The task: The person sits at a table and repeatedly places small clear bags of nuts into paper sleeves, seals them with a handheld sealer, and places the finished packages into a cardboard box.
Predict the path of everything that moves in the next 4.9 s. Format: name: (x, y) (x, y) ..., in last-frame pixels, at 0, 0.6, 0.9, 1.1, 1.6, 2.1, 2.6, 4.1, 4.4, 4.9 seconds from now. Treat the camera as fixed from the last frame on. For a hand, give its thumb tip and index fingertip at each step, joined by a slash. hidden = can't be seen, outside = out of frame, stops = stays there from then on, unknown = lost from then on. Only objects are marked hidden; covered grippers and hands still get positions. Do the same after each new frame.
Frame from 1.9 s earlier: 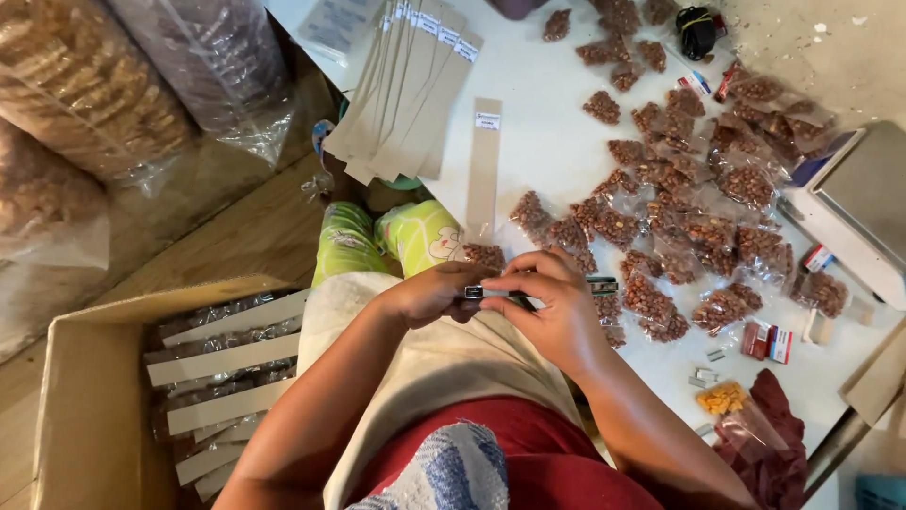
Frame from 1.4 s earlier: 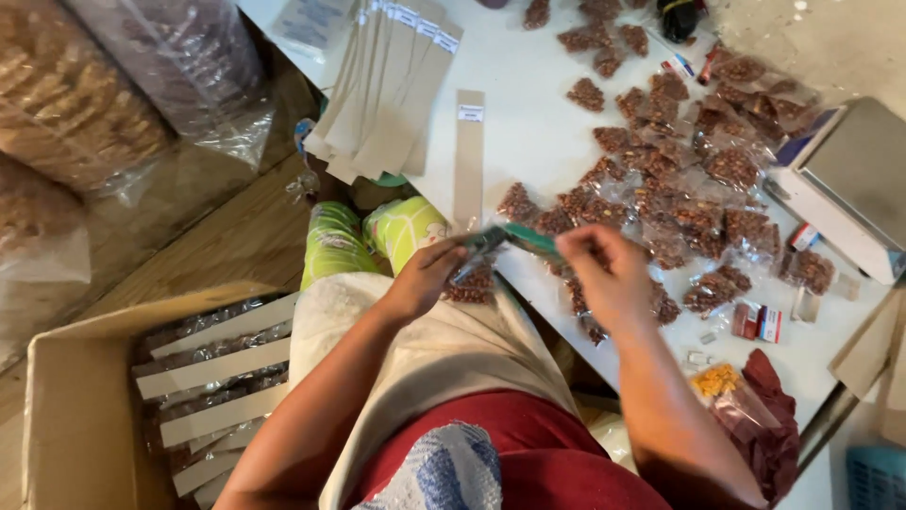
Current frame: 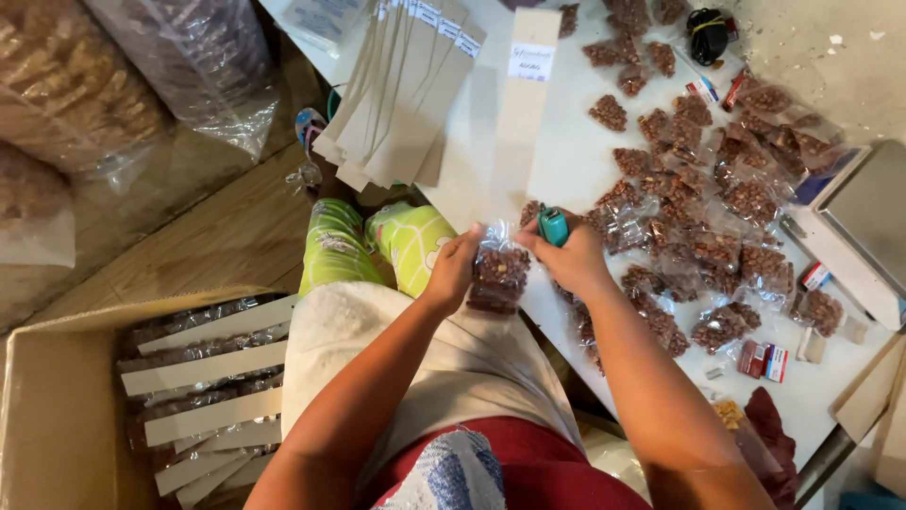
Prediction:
teal stapler: (552, 227) (558, 211) (548, 211) (551, 212) (638, 217) (548, 235) (564, 226) (546, 226) (549, 225) (543, 219)
labelled cardboard strip with nut bags: (514, 170) (521, 158) (552, 145) (576, 174) (489, 225) (497, 221) (512, 207) (506, 234) (506, 228) (531, 235)
small clear bag of nuts: (501, 266) (509, 263) (510, 261) (502, 268) (488, 280) (495, 297) (496, 303) (490, 309) stops
small clear bag of nuts: hidden hidden hidden hidden (617, 204) (499, 270) (506, 276) (494, 289) stops
left hand: (485, 227)/(501, 236) (495, 244)/(497, 218) (496, 243)/(499, 202) (516, 253)/(521, 207) (484, 254)/(479, 247) (492, 237)/(498, 237) (491, 254)/(494, 231) (489, 237)/(500, 231) (497, 238)/(502, 226) (505, 256)/(512, 218)
right hand: (519, 245)/(528, 236) (517, 219)/(535, 219) (561, 154)/(542, 179) (584, 167)/(550, 187) (615, 236)/(630, 234) (515, 255)/(527, 248) (543, 199)/(545, 214) (513, 243)/(522, 237) (511, 234)/(529, 237) (573, 169)/(543, 182)

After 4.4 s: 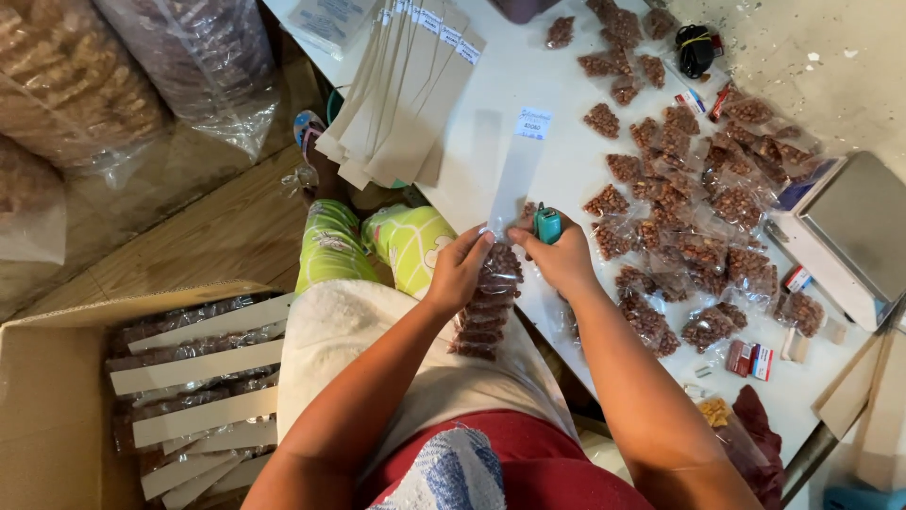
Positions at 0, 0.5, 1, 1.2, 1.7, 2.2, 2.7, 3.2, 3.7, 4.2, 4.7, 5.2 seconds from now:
teal stapler: (546, 224) (542, 216) (585, 227) (610, 222) (553, 207) (553, 201) (565, 200) (579, 211) (560, 196) (547, 189) (593, 244) (498, 342)
labelled cardboard strip with nut bags: (505, 227) (530, 232) (486, 239) (474, 241) (497, 233) (501, 241) (491, 240) (480, 242) (503, 240) (511, 247) (482, 215) (474, 217)
small clear bag of nuts: (528, 219) (528, 219) (528, 219) (528, 219) (528, 219) (528, 219) (528, 219) (538, 220) (510, 235) (514, 242) (486, 204) (484, 195)
small clear bag of nuts: (486, 305) (486, 310) (486, 315) (477, 317) (486, 315) (486, 320) (486, 325) (483, 321) (485, 321) (482, 303) (479, 291) (475, 292)
small clear bag of nuts: (493, 286) (489, 290) (487, 293) (476, 294) (489, 295) (489, 300) (489, 304) (482, 304) (489, 301) (485, 283) (481, 270) (478, 274)
small clear bag of nuts: (500, 262) (509, 273) (489, 262) (476, 261) (493, 273) (492, 278) (492, 283) (481, 278) (495, 283) (488, 261) (483, 246) (479, 247)
small clear bag of nuts: hidden hidden (546, 250) (568, 237) (497, 247) (505, 255) (497, 253) (483, 245) (502, 261) (492, 240) (484, 224) (483, 219)
left hand: (497, 235)/(502, 224) (505, 252)/(512, 215) (476, 234)/(476, 229) (474, 231)/(465, 226) (486, 214)/(496, 208) (491, 235)/(496, 205) (484, 225)/(484, 212) (478, 215)/(467, 203) (504, 201)/(508, 195) (506, 215)/(511, 187) (471, 172)/(477, 175) (466, 172)/(465, 173)
right hand: (510, 232)/(527, 235) (571, 168)/(542, 181) (577, 242)/(584, 240) (583, 240)/(598, 236) (517, 219)/(526, 213) (584, 156)/(554, 176) (540, 186)/(545, 194) (557, 231)/(559, 223) (516, 203)/(535, 198) (584, 142)/(560, 159) (574, 236)/(584, 223) (499, 360)/(489, 316)

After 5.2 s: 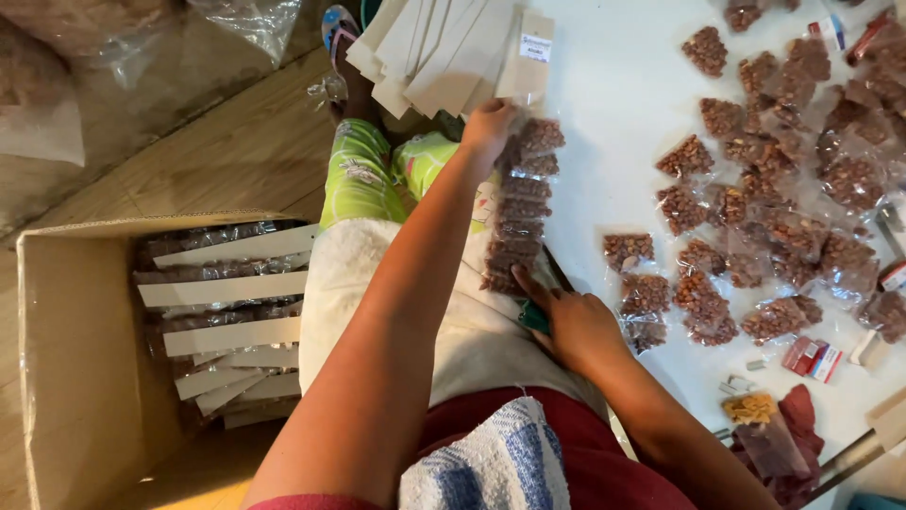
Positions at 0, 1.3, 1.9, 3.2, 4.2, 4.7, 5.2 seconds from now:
teal stapler: (535, 316) (532, 248) (704, 171) (655, 135) (731, 183) (692, 192) (675, 138)
labelled cardboard strip with nut bags: (522, 163) (517, 163) (533, 192) (587, 202) (550, 194) (555, 194) (570, 203)
small clear bag of nuts: (538, 137) (531, 141) (542, 167) hidden hidden hidden hidden
small clear bag of nuts: (512, 248) hidden (515, 277) hidden (527, 278) stops
small clear bag of nuts: (518, 228) hidden (520, 252) hidden (533, 255) (532, 261) (538, 265)
small clear bag of nuts: (524, 198) hidden (526, 220) hidden (539, 234) (539, 241) (547, 247)
small clear bag of nuts: (532, 166) (525, 168) (536, 193) hidden (545, 212) (547, 221) (556, 230)
small clear bag of nuts: (685, 157) (685, 157) (672, 164) (604, 194) (560, 173) (567, 175) hidden
small clear bag of nuts: (681, 207) (681, 207) (681, 207) (681, 207) (688, 205) (632, 215) (595, 176)
left hand: (521, 107)/(519, 107) (519, 107)/(513, 106) (535, 133)/(522, 124) (601, 161)/(623, 116) (575, 123)/(560, 113) (588, 127)/(583, 106) (614, 119)/(623, 114)
right hand: (534, 336)/(528, 286) (529, 271)/(529, 206) (679, 192)/(693, 195) (747, 57)/(676, 85) (714, 196)/(734, 192) (665, 220)/(661, 197) (630, 154)/(646, 135)

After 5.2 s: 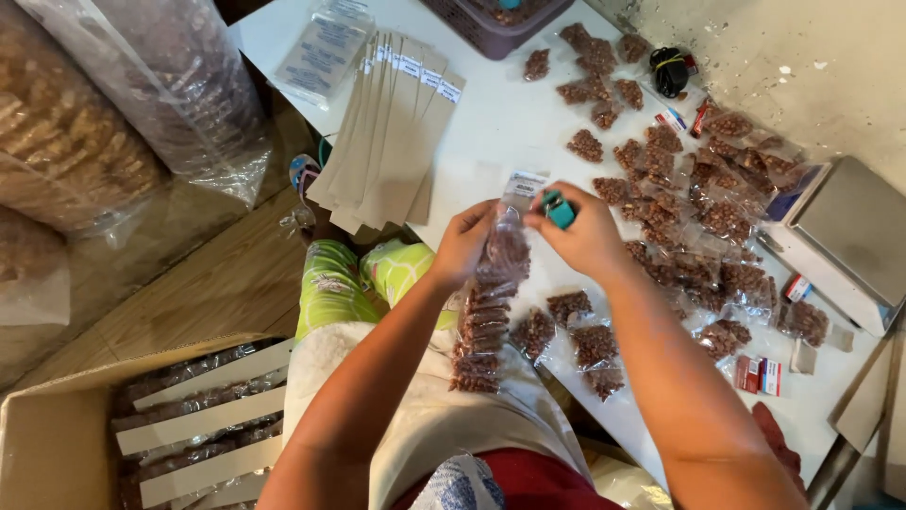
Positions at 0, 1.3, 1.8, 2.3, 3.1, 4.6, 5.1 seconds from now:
teal stapler: (558, 211) hidden hidden hidden (659, 319) (577, 270) (579, 255)
labelled cardboard strip with nut bags: (495, 273) (425, 338) outside hidden hidden hidden hidden
small clear bag of nuts: hidden hidden hidden hidden (639, 298) (522, 306) (529, 302)
left hand: (510, 206)/(518, 200) (409, 316)/(409, 310) outside outside (420, 194)/(391, 167) (510, 260)/(518, 271) (523, 273)/(521, 258)

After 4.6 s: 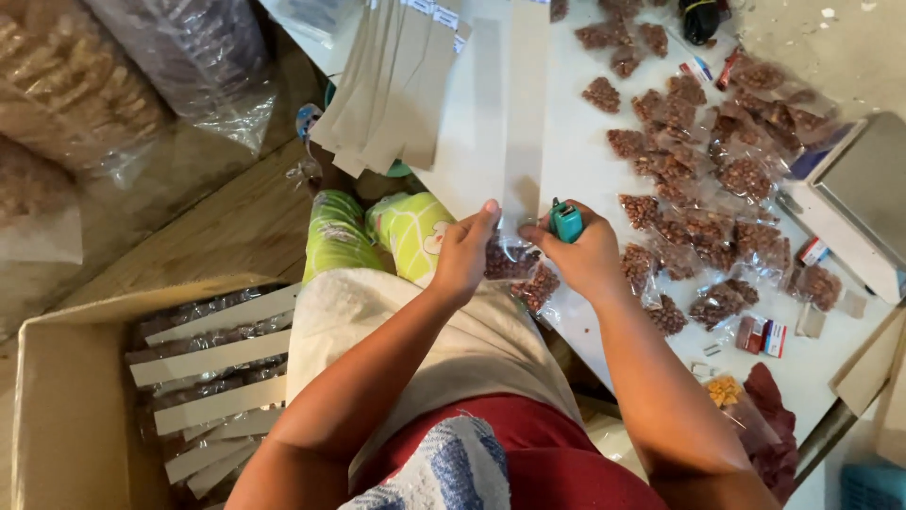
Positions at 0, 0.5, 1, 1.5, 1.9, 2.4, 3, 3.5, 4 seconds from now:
teal stapler: (566, 222) (570, 207) (573, 191) (570, 278) (575, 274) (581, 202) (561, 204) (626, 244) (566, 231)
labelled cardboard strip: (524, 127) (519, 114) (624, 113) (482, 130) (504, 121) (577, 87) (648, 104) (459, 119) (558, 104)
small clear bag of nuts: (510, 259) (515, 253) (498, 253) (482, 254) (489, 256) hidden hidden hidden hidden
small clear bag of nuts: (537, 288) (537, 288) (537, 288) (535, 282) (545, 290) (519, 243) (490, 258) (470, 269) hidden
small clear bag of nuts: hidden hidden hidden hidden hidden hidden (649, 277) (601, 258) (537, 249)
left hand: (499, 212)/(508, 224) (509, 223)/(510, 209) (526, 228)/(529, 194) (470, 211)/(469, 199) (481, 216)/(484, 201) (512, 218)/(517, 199) (520, 232)/(535, 200) (466, 231)/(468, 222) (505, 210)/(510, 217)
right hand: (522, 233)/(539, 232) (528, 226)/(549, 214) (591, 157)/(567, 175) (550, 302)/(578, 281) (551, 301)/(549, 279) (534, 208)/(555, 199) (601, 156)/(564, 178) (603, 273)/(626, 260) (550, 245)/(543, 225)

